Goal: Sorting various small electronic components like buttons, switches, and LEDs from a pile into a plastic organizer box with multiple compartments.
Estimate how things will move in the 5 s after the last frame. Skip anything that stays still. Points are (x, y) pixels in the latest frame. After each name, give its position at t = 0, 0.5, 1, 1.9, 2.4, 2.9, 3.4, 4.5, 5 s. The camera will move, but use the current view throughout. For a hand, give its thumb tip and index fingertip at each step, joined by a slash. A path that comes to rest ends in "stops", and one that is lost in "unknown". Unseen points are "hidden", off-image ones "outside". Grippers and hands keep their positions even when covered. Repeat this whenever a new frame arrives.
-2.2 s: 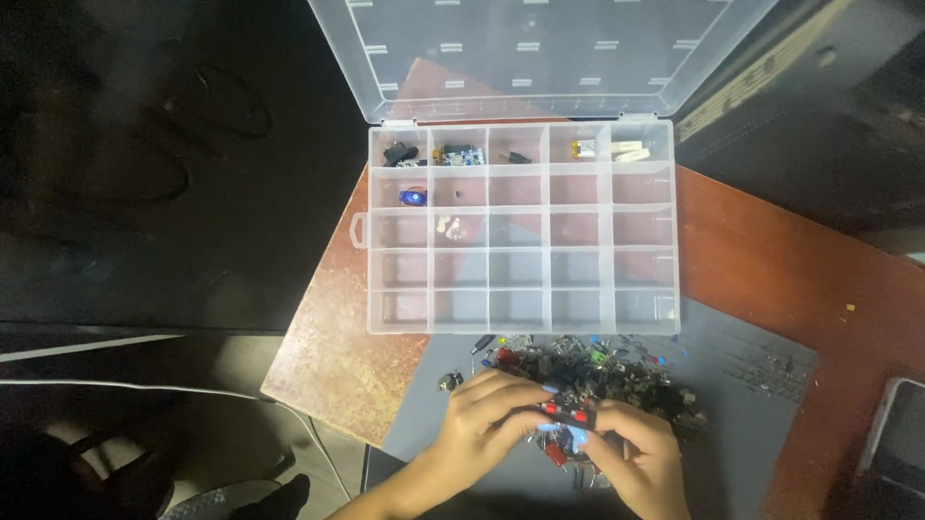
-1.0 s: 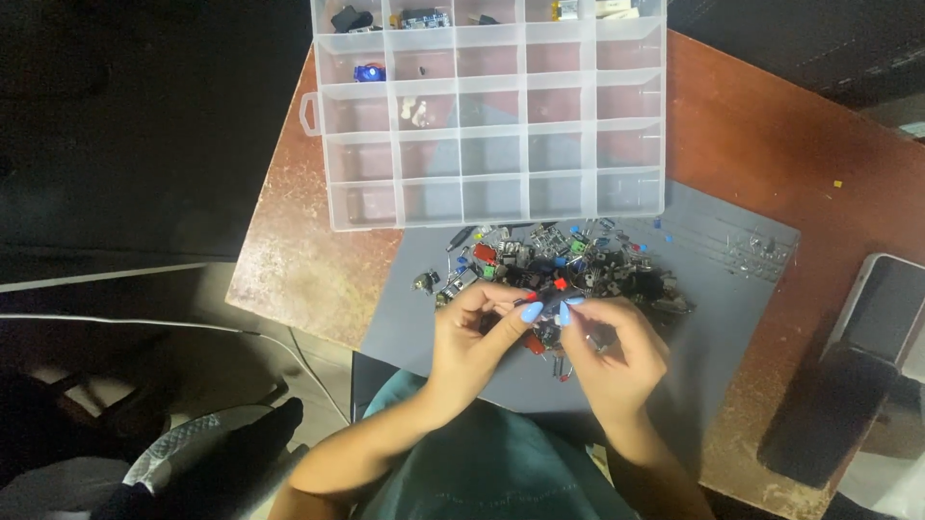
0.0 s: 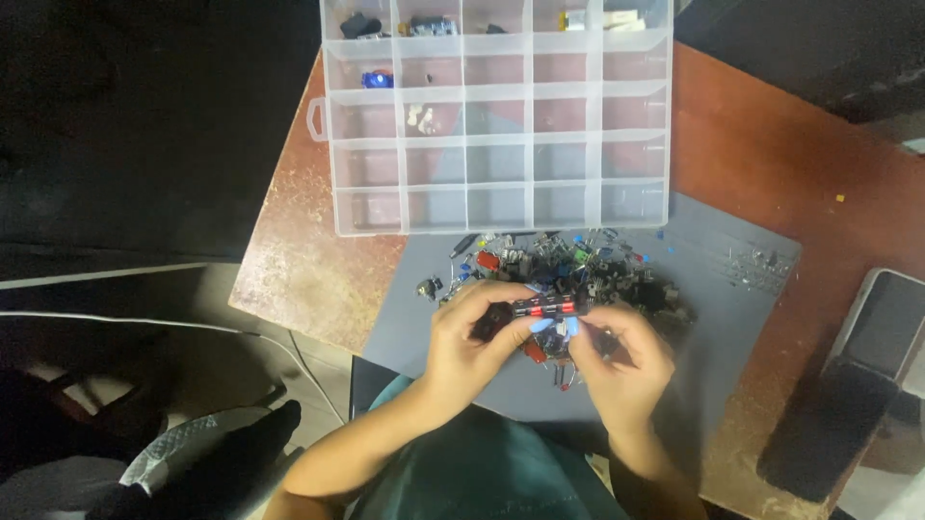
black speaker terminal strip with red tabs: (545, 308) (509, 251) (482, 74) (500, 77) (493, 61) stops
black plastic connector block: hidden hidden hidden hidden hidden hidden hidden (439, 274) (428, 306)
left hand: (536, 321)/(529, 296) (485, 259)/(490, 238) (456, 73)/(475, 56) (486, 78)/(488, 89) (440, 99)/(467, 82) (413, 310)/(424, 292) (472, 359)/(450, 311) (437, 286)/(437, 254) (415, 312)/(429, 276)
right hand: (581, 322)/(587, 317) (579, 318)/(583, 304) (552, 315)/(551, 304) (555, 307)/(550, 300) (569, 319)/(570, 306) (544, 323)/(534, 312) (522, 356)/(541, 323) (464, 386)/(469, 376) (459, 360)/(462, 358)

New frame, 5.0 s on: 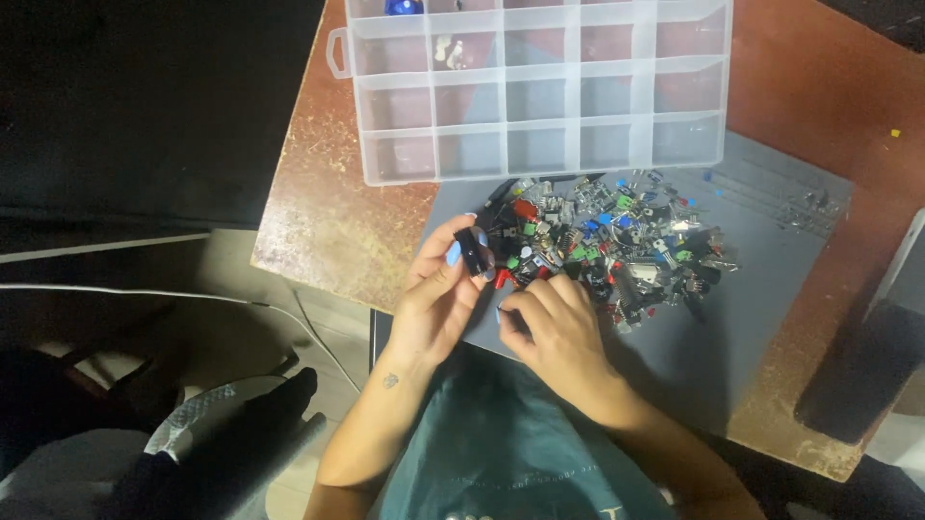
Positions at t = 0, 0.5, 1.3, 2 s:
black plastic connector block: (471, 251) (486, 261) (546, 279) (548, 257)
left hand: (459, 257)/(471, 220) (467, 264)/(475, 230) (535, 292)/(532, 272) (554, 265)/(555, 241)
right hand: (503, 308)/(507, 306) (524, 293)/(519, 275) (570, 280)/(553, 284) (589, 256)/(583, 282)

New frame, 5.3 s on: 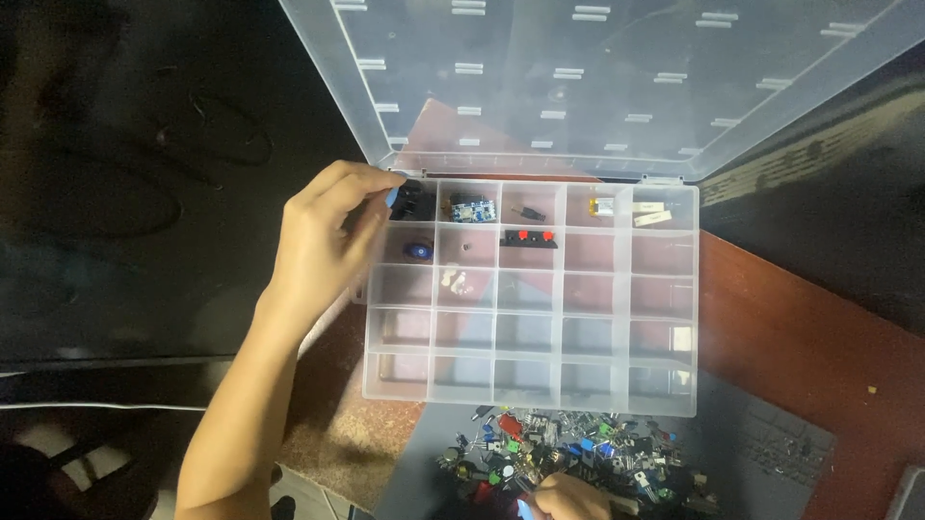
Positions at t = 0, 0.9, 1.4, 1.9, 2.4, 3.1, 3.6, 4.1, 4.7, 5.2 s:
flat black rectangular component: (526, 487) (563, 517) outside (573, 476) (650, 365) (594, 217) (624, 211) (706, 228) (566, 245) (529, 250)
left hand: (376, 202)/(400, 183) outside outside outside (474, 498)/(424, 422) unknown
right hand: (517, 500)/(534, 517) outside/(586, 501) outside (589, 502)/(579, 469) (651, 393)/(638, 348) (607, 227)/(589, 207) (637, 211)/(614, 203) (712, 221)/(711, 214) (564, 260)/(558, 236) (529, 256)/(523, 243)

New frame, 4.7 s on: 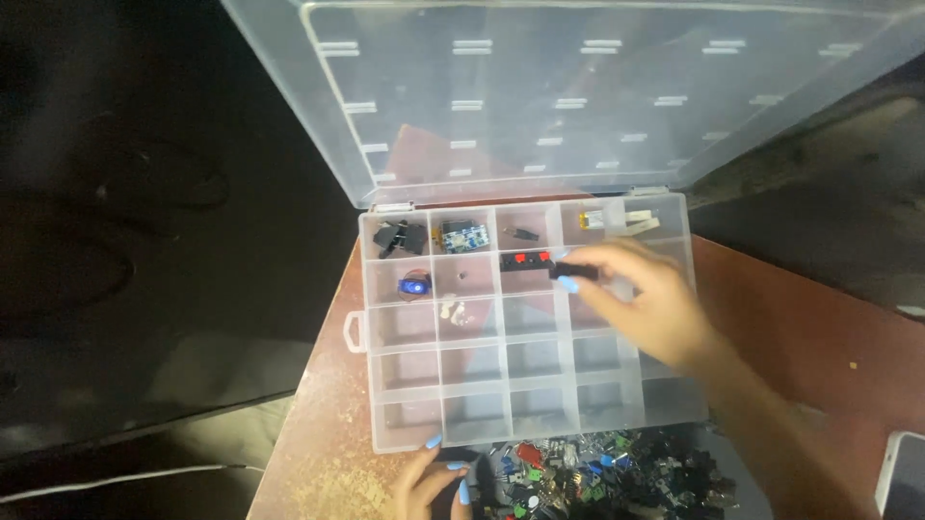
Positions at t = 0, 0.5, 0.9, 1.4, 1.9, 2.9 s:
flat black rectangular component: (575, 270) (535, 276) (528, 285) (541, 297) stops
left hand: (459, 478)/(461, 462) (456, 484)/(468, 470) (465, 505)/(469, 479) outside outside outside
right hand: (576, 286)/(567, 262) (536, 284)/(529, 271) (549, 294)/(545, 286) outside outside outside

